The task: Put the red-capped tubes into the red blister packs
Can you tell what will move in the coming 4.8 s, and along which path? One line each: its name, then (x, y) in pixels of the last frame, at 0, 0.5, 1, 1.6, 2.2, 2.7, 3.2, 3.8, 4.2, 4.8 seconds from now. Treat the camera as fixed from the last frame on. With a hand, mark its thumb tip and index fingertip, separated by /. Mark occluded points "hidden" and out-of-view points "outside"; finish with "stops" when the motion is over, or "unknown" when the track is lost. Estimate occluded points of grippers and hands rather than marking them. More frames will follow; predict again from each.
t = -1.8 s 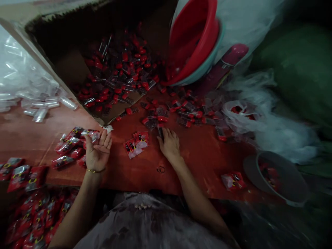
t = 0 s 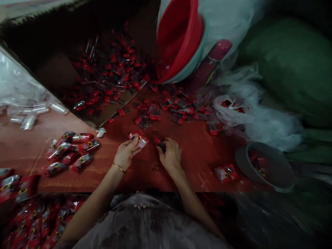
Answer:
red printed plastic pack: (140, 140) (141, 142) (142, 137) (140, 137) (127, 140) (103, 139) stops
red-capped clear tube: (160, 145) (156, 156) (149, 148) (143, 145) hidden hidden hidden hidden hidden hidden
red-capped clear tube: hidden hidden hidden hidden hidden (146, 130) (151, 136) (152, 136) (151, 136) (151, 154)
left hand: (139, 138)/(136, 141) (145, 145)/(144, 144) (144, 144)/(145, 146) (144, 145)/(147, 150) (134, 144)/(138, 147) (107, 137)/(112, 134) (140, 141)/(142, 138) (141, 144)/(139, 145) (133, 139)/(131, 143) (139, 140)/(139, 143)
right hand: (160, 146)/(162, 143) (152, 159)/(153, 157) (148, 150)/(148, 151) (151, 149)/(147, 151) (135, 148)/(140, 148) (148, 134)/(147, 128) (159, 144)/(156, 141) (142, 143)/(143, 152) (150, 139)/(155, 133) (153, 156)/(151, 154)

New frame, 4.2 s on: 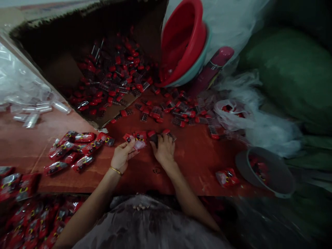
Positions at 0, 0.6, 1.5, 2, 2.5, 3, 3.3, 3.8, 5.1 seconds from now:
red printed plastic pack: (135, 141) (139, 142) (141, 145) (141, 144) (139, 140) (139, 141) (139, 140) (137, 143) (32, 146)
red-capped clear tube: (153, 138) (153, 156) (154, 157) (154, 153) (150, 151) (149, 151) (145, 148) (142, 149) hidden
red-capped clear tube: (169, 134) (169, 134) (169, 134) (169, 134) (169, 134) (169, 134) (169, 134) (169, 134) (160, 145)
left hand: (136, 140)/(133, 144) (143, 141)/(142, 145) (142, 142)/(143, 147) (148, 148)/(147, 149) (148, 146)/(148, 145) (148, 148)/(152, 148) (145, 148)/(150, 151) (141, 149)/(142, 153) (143, 139)/(143, 135)
right hand: (151, 141)/(156, 135) (155, 157)/(153, 155) (155, 160)/(154, 157) (156, 153)/(154, 153) (149, 155)/(148, 153) (148, 154)/(147, 154) (148, 153)/(145, 153) (147, 153)/(146, 153) (157, 148)/(157, 141)

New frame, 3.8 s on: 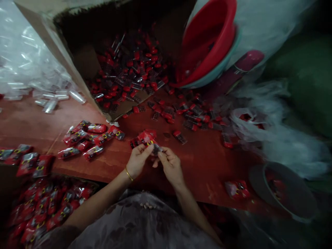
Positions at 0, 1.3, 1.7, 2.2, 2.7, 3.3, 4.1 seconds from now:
red printed plastic pack: (148, 139) (51, 128) stops
red-capped clear tube: (179, 137) (172, 144) (181, 145) (176, 142) (169, 158) (169, 157) (171, 153)
red printed plastic pack: hidden (153, 138) (158, 134) (154, 138) (158, 138) (164, 142) (168, 147)
left hand: (154, 145)/(154, 150) (154, 136)/(154, 132) (159, 141)/(158, 137) (156, 138)/(151, 140) (159, 138)/(156, 141) (167, 150)/(163, 145) (163, 146)/(161, 150)
right hand: (159, 151)/(157, 150) (168, 147)/(169, 140) (162, 140)/(159, 148) (171, 145)/(173, 139) (176, 159)/(170, 155) (174, 157)/(167, 157) (173, 152)/(170, 150)

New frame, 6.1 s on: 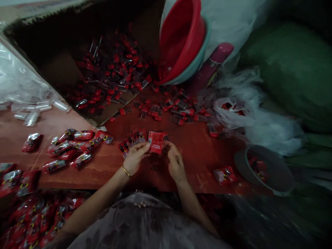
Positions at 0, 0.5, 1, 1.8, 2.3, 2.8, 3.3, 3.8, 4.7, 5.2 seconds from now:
red-capped clear tube: (165, 138) (165, 138) (165, 138) (165, 138) (165, 139) (162, 161) (157, 159) (155, 157) (154, 154) (152, 155)
red printed plastic pack: (156, 142) (150, 140) (146, 145) (146, 144) (144, 141) (148, 144) (147, 145) (147, 143) (141, 139) (142, 141)
left hand: (151, 145)/(151, 146) (154, 145)/(152, 144) (149, 143)/(148, 143) (147, 143)/(145, 143) (143, 138)/(140, 144) (148, 143)/(147, 144) (152, 149)/(150, 144) (148, 147)/(149, 151) (142, 136)/(140, 140) (144, 139)/(142, 143)
right hand: (167, 150)/(161, 144) (156, 149)/(152, 146) (154, 146)/(151, 146) (151, 147)/(149, 153) (165, 142)/(167, 135) (165, 160)/(160, 161) (161, 158)/(156, 158) (158, 158)/(154, 155) (162, 159)/(156, 152) (159, 162)/(155, 151)

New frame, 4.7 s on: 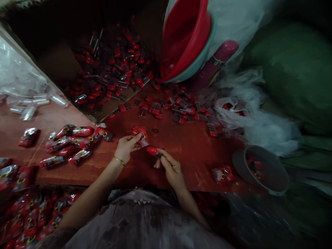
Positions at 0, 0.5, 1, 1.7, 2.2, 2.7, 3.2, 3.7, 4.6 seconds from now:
red-capped clear tube: (155, 152) (153, 153) (154, 149) (160, 149) (159, 148) (160, 146) (158, 145) (157, 142) (167, 145)
red printed plastic pack: (142, 136) (142, 139) (145, 136) (152, 136) (153, 134) (153, 135) (152, 133) (150, 132) (169, 138)
left hand: (143, 134)/(141, 138) (145, 136)/(142, 141) (153, 144)/(148, 142) (154, 142)/(148, 142) (153, 140)/(153, 146) (159, 143)/(156, 145) (152, 140)/(154, 147) (153, 137)/(155, 148) (160, 144)/(163, 140)
right hand: (162, 158)/(156, 150) (159, 160)/(156, 149) (158, 155)/(158, 145) (158, 153)/(159, 152) (159, 153)/(159, 151) (157, 153)/(155, 156) (156, 151)/(154, 156) (157, 148)/(155, 154) (162, 150)/(161, 148)

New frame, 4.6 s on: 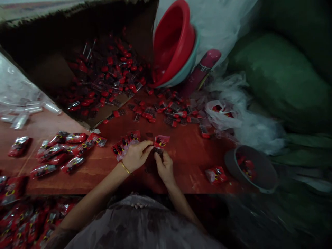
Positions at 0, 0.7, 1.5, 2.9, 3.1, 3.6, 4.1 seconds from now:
red-capped clear tube: (159, 149) (161, 153) (161, 149) (163, 152) (165, 152) (158, 149) (162, 146)
red printed plastic pack: (161, 142) (159, 149) (159, 146) (160, 148) (162, 147) (157, 139) (146, 138)
left hand: (152, 148)/(155, 144) (156, 152)/(159, 147) (155, 152)/(157, 148) (160, 151)/(161, 148) (159, 151)/(162, 149) (156, 139)/(156, 143) (151, 139)/(148, 143)
right hand: (155, 154)/(154, 152) (155, 153)/(155, 146) (154, 150)/(154, 145) (165, 152)/(160, 153) (160, 153)/(160, 144) (157, 152)/(156, 150) (160, 149)/(161, 146)

